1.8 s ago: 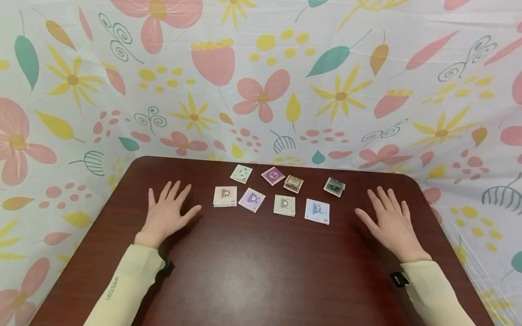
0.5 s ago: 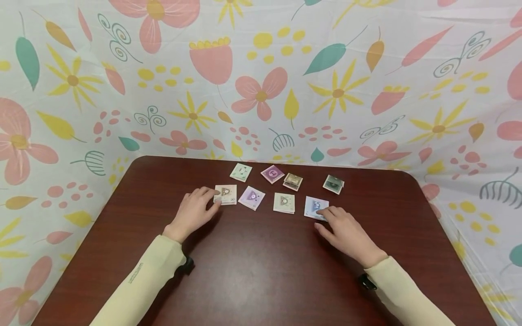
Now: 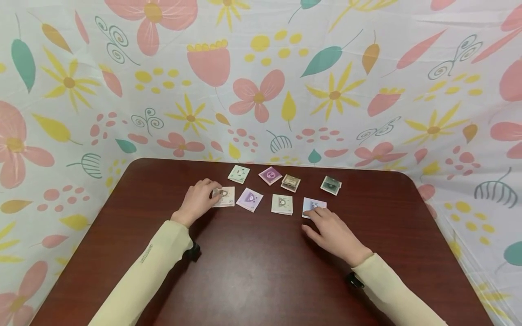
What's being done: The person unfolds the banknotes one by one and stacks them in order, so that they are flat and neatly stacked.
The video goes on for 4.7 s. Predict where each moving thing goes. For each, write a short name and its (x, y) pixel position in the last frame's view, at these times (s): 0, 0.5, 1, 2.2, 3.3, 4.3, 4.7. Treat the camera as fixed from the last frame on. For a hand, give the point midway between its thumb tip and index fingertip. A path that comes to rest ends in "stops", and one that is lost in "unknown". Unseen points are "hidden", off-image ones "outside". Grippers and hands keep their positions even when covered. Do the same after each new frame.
beige 20 banknote: (224, 197) (224, 197) (221, 201) (235, 218) (271, 226) (278, 236) (282, 236)
left hand: (230, 193) (232, 191) (226, 196) (233, 213) (268, 219) (275, 222) (276, 225)
right hand: (312, 222) (310, 222) (310, 223) (293, 223) (289, 218) (290, 220) (296, 221)

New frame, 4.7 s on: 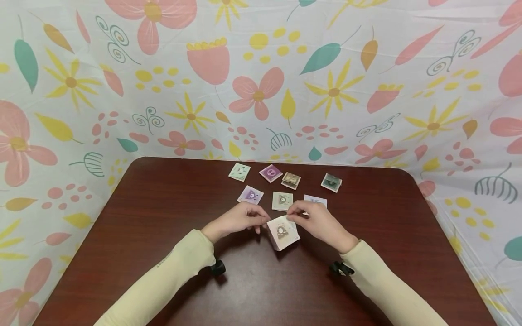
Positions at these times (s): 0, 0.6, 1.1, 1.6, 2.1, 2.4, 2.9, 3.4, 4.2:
left hand: (276, 222) (267, 222) (261, 222) (263, 228) stops
right hand: (296, 217) (309, 215) (306, 224) (304, 228) (304, 229) (308, 221) (330, 203) (332, 205) (335, 203)

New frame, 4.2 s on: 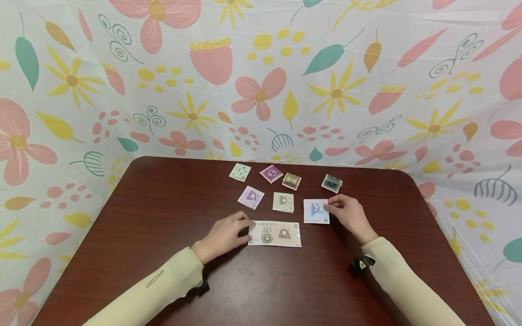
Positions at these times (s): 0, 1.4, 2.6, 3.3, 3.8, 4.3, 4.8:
blue 10 banknote: (316, 211) (284, 229) (274, 220) (274, 219) (276, 222) (278, 227) (278, 233)
left hand: (261, 232) (272, 229) (269, 225) (268, 224) (271, 228) (272, 220) (274, 213)
right hand: (335, 204) (295, 216) (296, 210) (293, 214) (296, 218) (298, 222) (296, 225)

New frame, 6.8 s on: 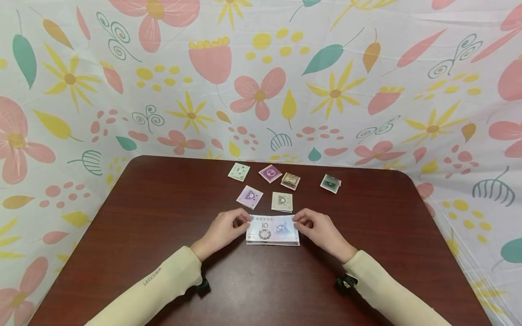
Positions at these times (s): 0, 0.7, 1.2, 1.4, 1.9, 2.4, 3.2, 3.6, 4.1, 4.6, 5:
left hand: (258, 223) (258, 225) (258, 226) (258, 227) (258, 227) (257, 222) (260, 193) (261, 190) (253, 195) (247, 197) (245, 199)

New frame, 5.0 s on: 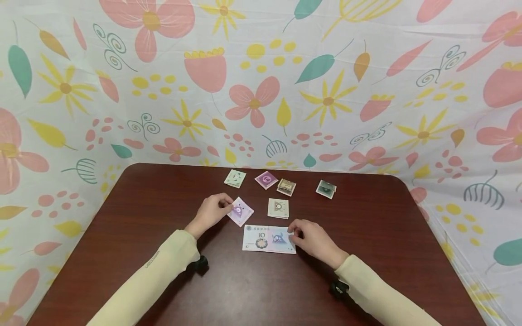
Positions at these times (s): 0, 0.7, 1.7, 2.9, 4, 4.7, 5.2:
light purple 5 banknote: (240, 212) (256, 216) (267, 228) (270, 234) (272, 233) (269, 231) (267, 233)
left hand: (241, 205) (255, 215) (265, 229) (269, 221) (261, 222) (256, 223) (258, 227)
right hand: (299, 234) (289, 224) (286, 220) (289, 227) (300, 223) (302, 224) (298, 228)

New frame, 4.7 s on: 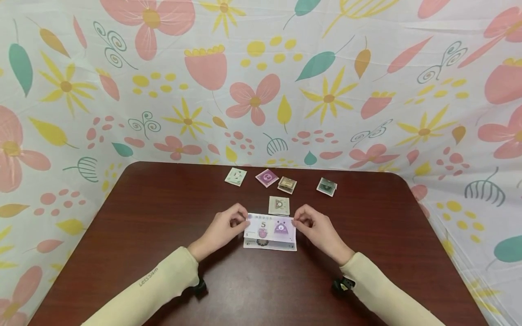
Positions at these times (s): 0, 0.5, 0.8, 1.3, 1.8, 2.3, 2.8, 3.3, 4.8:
left hand: (257, 221) (259, 224) (259, 223) (258, 221) (259, 229) (260, 232) (259, 231) (259, 232) (242, 181)
right hand: (303, 221) (299, 226) (297, 228) (298, 227) (298, 231) stops

